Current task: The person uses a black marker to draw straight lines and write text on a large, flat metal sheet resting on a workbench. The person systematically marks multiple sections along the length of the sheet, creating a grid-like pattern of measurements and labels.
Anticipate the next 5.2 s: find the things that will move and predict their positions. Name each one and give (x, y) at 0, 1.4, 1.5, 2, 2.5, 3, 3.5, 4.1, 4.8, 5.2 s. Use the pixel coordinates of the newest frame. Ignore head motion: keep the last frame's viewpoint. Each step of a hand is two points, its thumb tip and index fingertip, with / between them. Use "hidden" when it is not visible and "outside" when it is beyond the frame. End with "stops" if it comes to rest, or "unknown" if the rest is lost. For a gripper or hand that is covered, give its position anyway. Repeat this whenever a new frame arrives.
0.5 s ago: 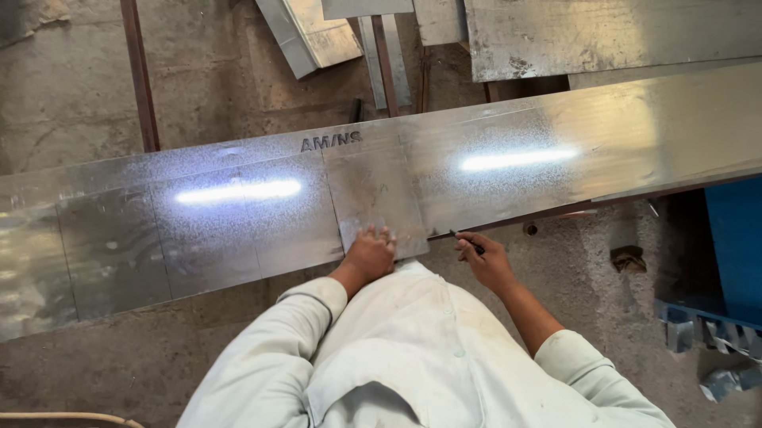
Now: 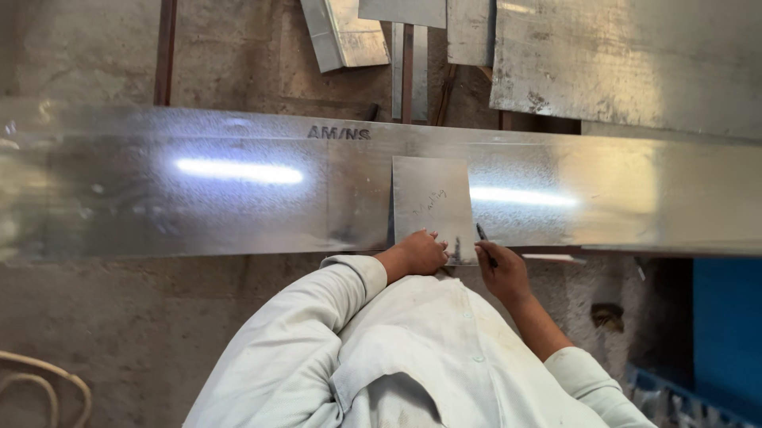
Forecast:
small rectangular metal plate: (433, 209) (336, 155) (348, 151) (369, 151) stops
black marker: (485, 241) (385, 177) (392, 175) (413, 183) stops
left hand: (435, 262)/(441, 256) (325, 213)/(320, 176) (314, 213)/(305, 170) (338, 211)/(336, 179) (340, 211)/(339, 183) stops
right hand: (477, 251)/(477, 245) (377, 208)/(379, 182) (384, 206)/(386, 181) (404, 208)/(406, 188) (410, 204)/(407, 189) (409, 203)/(406, 190) (417, 206)/(405, 192) (412, 203)/(405, 191) stops

